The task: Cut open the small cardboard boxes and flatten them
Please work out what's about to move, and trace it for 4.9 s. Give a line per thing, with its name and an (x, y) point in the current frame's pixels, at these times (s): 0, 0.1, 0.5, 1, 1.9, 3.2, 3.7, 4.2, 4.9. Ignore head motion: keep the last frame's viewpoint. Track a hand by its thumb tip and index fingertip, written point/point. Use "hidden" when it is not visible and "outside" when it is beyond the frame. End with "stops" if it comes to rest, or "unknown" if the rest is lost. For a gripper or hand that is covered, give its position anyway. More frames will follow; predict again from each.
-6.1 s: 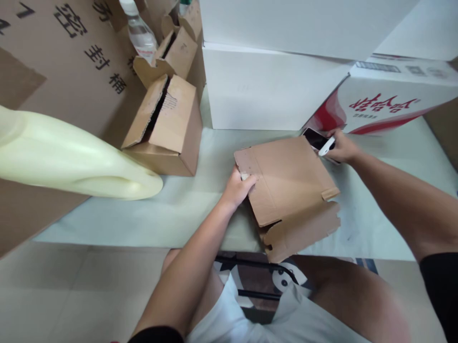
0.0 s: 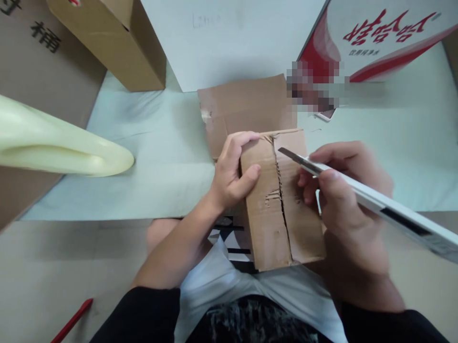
wide brown cardboard box: (282, 200) (282, 200) (282, 200) (282, 199) (281, 198) hidden (270, 164) (229, 153) (241, 120)
white utility knife: hidden hidden (340, 200) (343, 198) (343, 202) (324, 167) (365, 177) (331, 169) (328, 175)

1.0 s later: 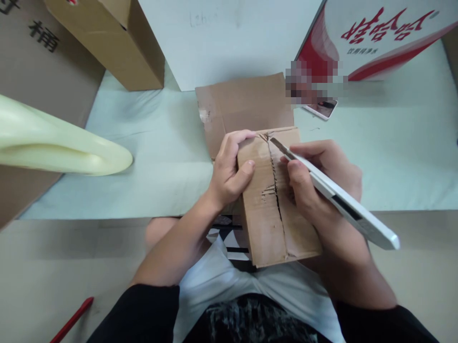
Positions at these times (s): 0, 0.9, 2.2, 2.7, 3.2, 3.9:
wide brown cardboard box: (278, 197) (276, 196) hidden (267, 163) (226, 151) (237, 118)
white utility knife: (338, 195) (337, 200) (320, 166) (360, 175) (327, 167) (323, 173)
right hand: (284, 164)/(286, 158) (287, 164)/(288, 161) (289, 143)/(293, 146) (333, 152)/(327, 135) (299, 162)/(301, 140) (303, 158)/(308, 155)

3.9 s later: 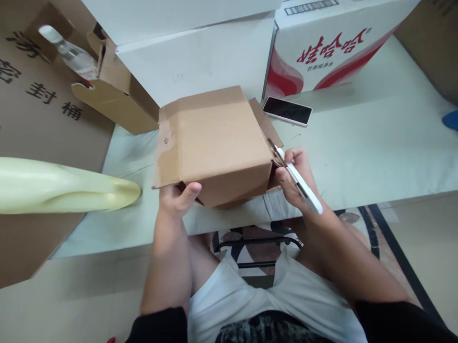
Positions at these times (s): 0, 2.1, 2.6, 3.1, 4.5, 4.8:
flattened brown cardboard box: (263, 124) (263, 124) (263, 124) (263, 124) (236, 156) (225, 164)
wide brown cardboard box: (215, 148) (236, 209) (229, 188) (223, 167) (299, 89) (288, 109)
white utility knife: (298, 179) (320, 173) (324, 169) (328, 166) (375, 171) (344, 176)
right hand: (275, 170)/(285, 164) (292, 175)/(298, 157) unknown

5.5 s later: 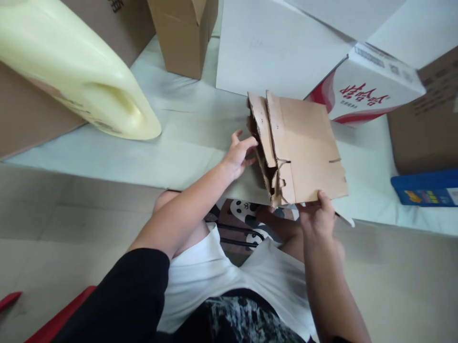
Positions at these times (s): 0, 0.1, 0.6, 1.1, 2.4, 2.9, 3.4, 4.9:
flattened brown cardboard box: (256, 148) (256, 150) (249, 181) hidden hidden hidden hidden hidden
wide brown cardboard box: (301, 151) (297, 153) (297, 152) (278, 156) (309, 200) outside (407, 122) (407, 122)
narrow brown cardboard box with notched flaps: (182, 33) (182, 33) (182, 33) (182, 33) (182, 33) (182, 33) (182, 33) (226, 113)
white utility knife: (343, 217) (344, 222) (328, 217) hidden (379, 264) (439, 195) hidden (316, 181)
left hand: (259, 143)/(248, 133) (260, 139)/(260, 138) (251, 151)/(263, 157) (258, 157)/(258, 155) (264, 158)/(264, 156) (262, 154)/(266, 156) (258, 156)/(263, 156) (254, 134)/(252, 137)
right hand: (317, 191)/(320, 190) (317, 196)/(320, 194) (315, 203)/(315, 206) unknown

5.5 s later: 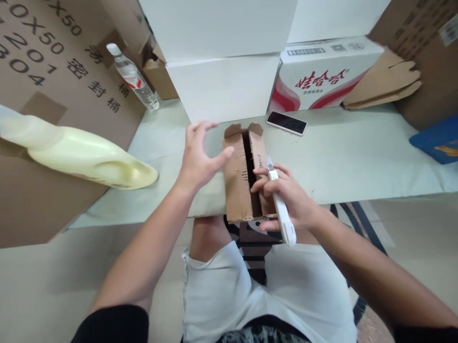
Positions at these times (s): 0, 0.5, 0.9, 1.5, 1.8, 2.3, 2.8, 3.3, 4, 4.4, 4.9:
narrow brown cardboard box with notched flaps: (247, 173) (256, 165) (261, 164) (270, 167) (273, 172) (268, 173) (257, 179) (243, 186) (268, 179) (256, 187) (261, 171)
white utility knife: (281, 203) (282, 197) (286, 204) (319, 200) (325, 192) (329, 208) (300, 223) (294, 218) (290, 215) (307, 237) (348, 228)
left hand: (235, 151)/(223, 131) (261, 164)/(253, 124) (272, 158)/(268, 118) (258, 147)/(252, 114) (241, 140)/(244, 128) (246, 148)/(246, 135) (248, 164)/(248, 158) (185, 176)/(213, 169) (239, 188)/(224, 175) (255, 167)/(258, 157) (255, 152)/(258, 144)
right hand: (257, 235)/(262, 201) (257, 216)/(271, 198) (257, 219)/(272, 201) (280, 213)/(307, 195) (288, 198)/(313, 189) (302, 200)/(319, 196) (277, 216)/(292, 213) (272, 215)/(290, 209) (268, 226)/(277, 223) (274, 222)/(286, 226) (302, 206)/(299, 198)

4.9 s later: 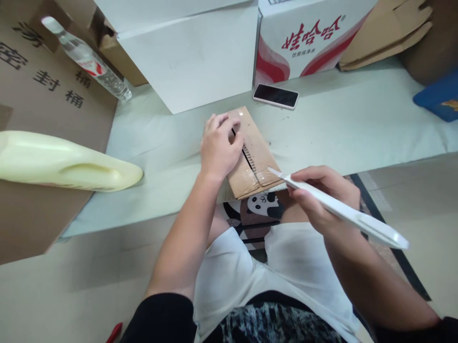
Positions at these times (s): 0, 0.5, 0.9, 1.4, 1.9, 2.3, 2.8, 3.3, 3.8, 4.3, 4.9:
narrow brown cardboard box with notched flaps: (249, 154) (247, 154) (248, 154) (249, 154) (251, 154) (251, 154) (251, 155) (252, 153) (251, 152) (248, 152) (240, 153)
white utility knife: (340, 209) (312, 197) (299, 191) (314, 203) (361, 172) (355, 164) (286, 161) (281, 162) (283, 161) (297, 147) (310, 131)
left hand: (239, 134)/(242, 125) (235, 143)/(236, 126) (239, 142)/(236, 120) (238, 142)/(234, 118) (237, 142)/(234, 123) (237, 143)/(234, 126) (237, 143)/(233, 126) (238, 140)/(236, 130) (235, 141)/(236, 127) (231, 139)/(231, 119) (236, 140)/(218, 128)
right hand: (289, 189)/(286, 181) (263, 178)/(271, 185) (260, 173)/(271, 184) (271, 180)/(282, 196) (310, 164)/(323, 158) (313, 150)/(314, 148) (289, 152)/(283, 152) (280, 160)/(276, 160) (282, 161)/(277, 160) (288, 139)/(284, 139) (289, 132)/(287, 142)

